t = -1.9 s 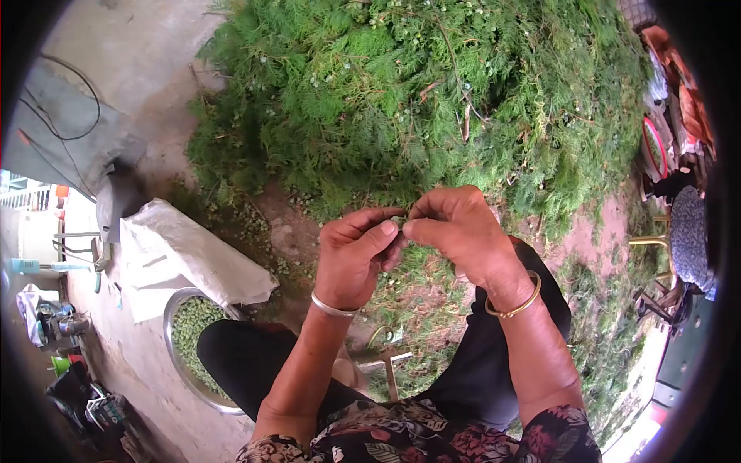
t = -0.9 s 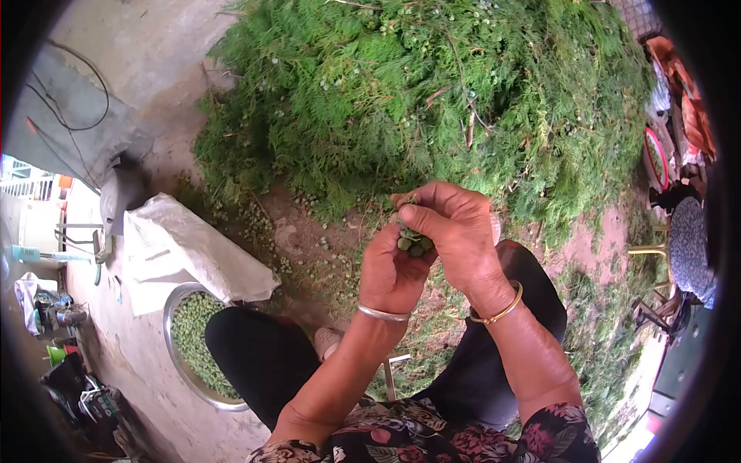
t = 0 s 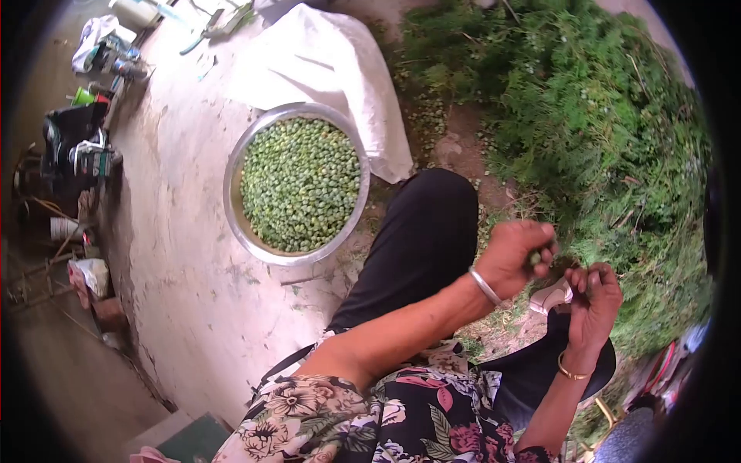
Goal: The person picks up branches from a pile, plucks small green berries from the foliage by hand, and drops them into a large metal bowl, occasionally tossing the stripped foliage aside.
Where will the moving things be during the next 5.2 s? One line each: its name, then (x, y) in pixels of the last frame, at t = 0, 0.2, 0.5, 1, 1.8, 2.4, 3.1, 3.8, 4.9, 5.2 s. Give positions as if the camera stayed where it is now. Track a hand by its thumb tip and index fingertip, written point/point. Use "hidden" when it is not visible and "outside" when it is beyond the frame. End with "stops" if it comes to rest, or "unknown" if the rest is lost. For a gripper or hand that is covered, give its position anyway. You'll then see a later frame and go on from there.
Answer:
handful of green berries: (536, 259) (404, 185) hidden hidden hidden hidden hidden hidden hidden hidden
small green berry cluster: hidden hidden hidden hidden hidden (302, 218) (411, 316) (501, 265) hidden hidden
left hand: (547, 228)/(548, 234) (396, 171)/(402, 162) (249, 181)/(253, 181) (268, 235)/(266, 236) (325, 204)/(325, 204) (297, 213)/(299, 213) (401, 319)/(405, 317) (345, 284)/(346, 284) (451, 199)/(461, 154) (464, 242)/(466, 237)
right hand: (593, 272)/(588, 269) (554, 294)/(553, 294) (519, 314)/(516, 314) (504, 327)/(505, 325) (491, 338)/(497, 331) (503, 320)/(511, 294) (401, 336)/(416, 303) (499, 267)/(494, 245) (607, 257)/(601, 252) (615, 242)/(609, 238)

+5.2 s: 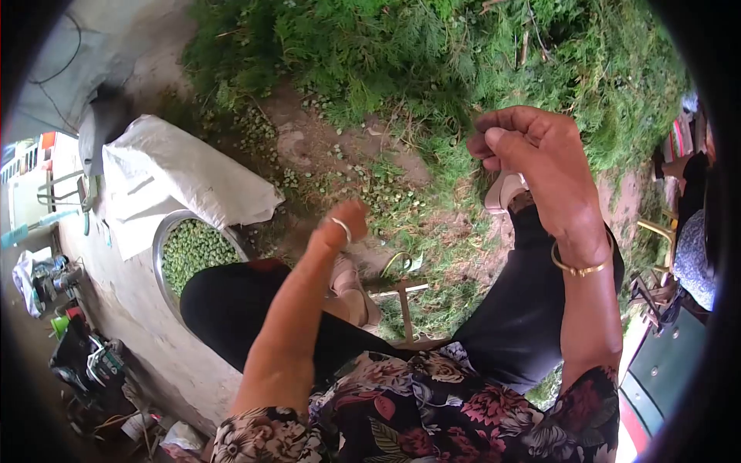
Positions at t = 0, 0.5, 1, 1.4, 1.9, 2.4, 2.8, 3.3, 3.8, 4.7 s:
clump of cypress sprigs and berries: hidden hidden (397, 186) (400, 182) (406, 174) (416, 160) (397, 122) (390, 133) (384, 120) (387, 102)
left hand: (355, 226)/(357, 218) (375, 235)/(380, 230) (392, 184)/(364, 163) (415, 198)/(413, 177) (454, 206)/(459, 189) (399, 132)/(417, 125) (397, 93)/(422, 67) (389, 96)/(414, 80) (371, 76)/(395, 64) (365, 53)/(406, 50)
right hand: (492, 133)/(482, 130) (521, 153)/(509, 141) (519, 148)/(514, 148) (504, 197)/(502, 187) (526, 195)/(525, 179) (538, 138)/(536, 128) (491, 83)/(478, 29) (502, 55)/(480, 48) (515, 47)/(505, 61) (480, 94)/(472, 92)

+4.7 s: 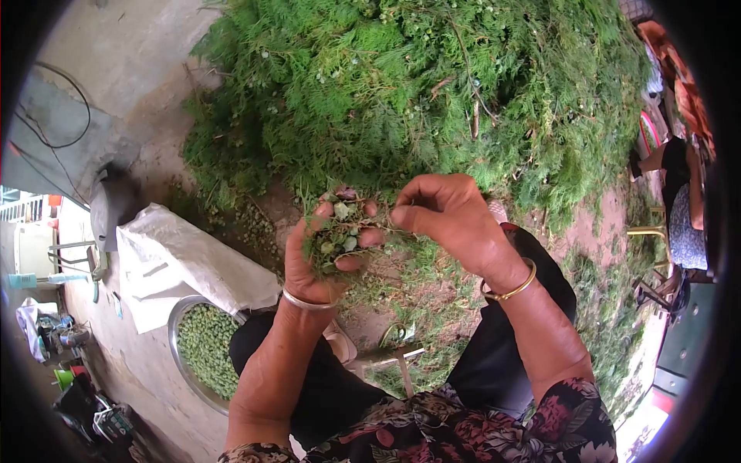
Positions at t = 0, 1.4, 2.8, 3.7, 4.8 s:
clump of cypress sprigs and berries: (338, 234) (355, 249) (354, 254) (353, 243) (357, 259)
few plucked green berries: hidden (421, 195) (397, 229) hidden (393, 220)
left hand: (319, 203)/(347, 192) (354, 223)/(368, 211) (348, 224)/(373, 215) (343, 215)/(366, 206) (352, 224)/(368, 222)
right hand: (400, 215)/(396, 214) (430, 168)/(401, 169) (383, 240)/(379, 226) (395, 210)/(387, 204) (380, 229)/(379, 221)

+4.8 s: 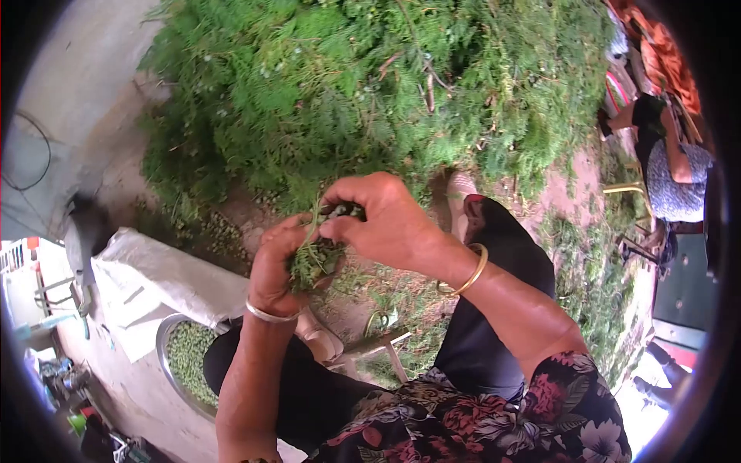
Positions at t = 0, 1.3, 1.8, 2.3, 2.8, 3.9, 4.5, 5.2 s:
clump of cypress sprigs and berries: (314, 257) (300, 234) (300, 236) (299, 239) (300, 239) (301, 234) (267, 232) (228, 229)
few plucked green berries: (343, 211) hidden (351, 217) (339, 233) hidden (342, 214) hidden hidden
left hand: (302, 221)/(320, 216) (274, 203)/(303, 202) (277, 201)/(307, 207) (275, 203)/(299, 204) (276, 205)/(304, 209) (272, 202)/(291, 205) (202, 230)/(213, 222) (198, 202)/(224, 192)
right hand: (330, 223)/(329, 213) (327, 209)/(329, 218) (339, 201)/(328, 205) (311, 250)/(313, 244) (318, 227)/(328, 228) (346, 191)/(326, 177) (104, 444)/(110, 405) (269, 257)/(272, 247)

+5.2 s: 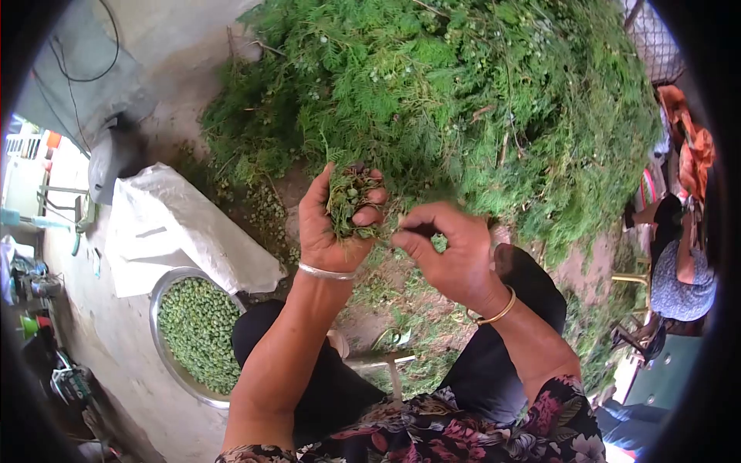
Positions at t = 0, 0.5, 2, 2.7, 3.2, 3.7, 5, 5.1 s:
clump of cypress sprigs and berries: (348, 199) (359, 198) (377, 201) (392, 207) (406, 214) (408, 212) (404, 213) (403, 217)
left hand: (326, 163)/(361, 165) (334, 164)/(364, 165) (352, 167)/(385, 168) (368, 175)/(400, 172) (381, 182)/(416, 178) (381, 178)/(416, 177) (381, 181)/(417, 179) (382, 186)/(417, 184)
right hand: (401, 235)/(409, 226) (418, 240)/(414, 225) (408, 243)/(403, 234) (447, 198)/(448, 196) (436, 206)/(438, 196) (453, 196)/(449, 191) (466, 192)/(458, 187) (444, 205)/(442, 203)

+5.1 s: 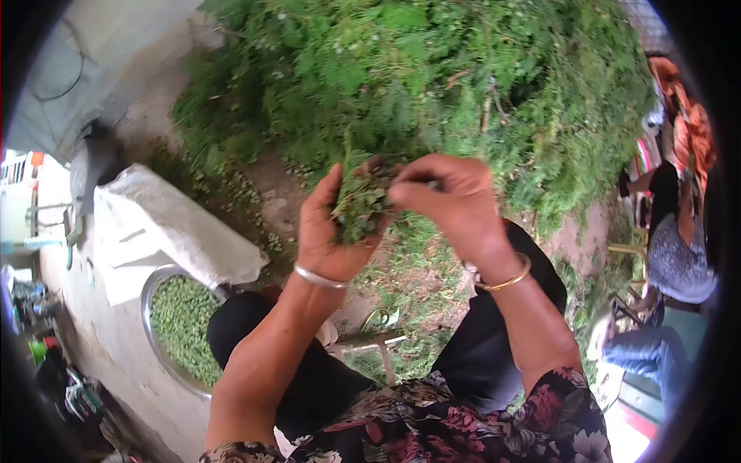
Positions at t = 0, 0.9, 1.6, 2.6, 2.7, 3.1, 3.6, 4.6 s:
clump of cypress sprigs and berries: (362, 200) (354, 204) (360, 206) (385, 231) (386, 236) (369, 204) (364, 199) (359, 193)
left hand: (336, 167)/(377, 161) (329, 171)/(365, 162) (337, 171)/(368, 167) (385, 197)/(400, 192) (390, 206)/(404, 198) (350, 169)/(384, 166) (334, 166)/(377, 157) (327, 161)/(373, 151)
right hand: (404, 185)/(403, 182) (391, 211)/(392, 192) (419, 176)/(409, 181) (397, 195)/(394, 191) (397, 198)/(395, 196) (449, 143)/(440, 153) (404, 193)/(401, 184) (434, 163)/(419, 170)

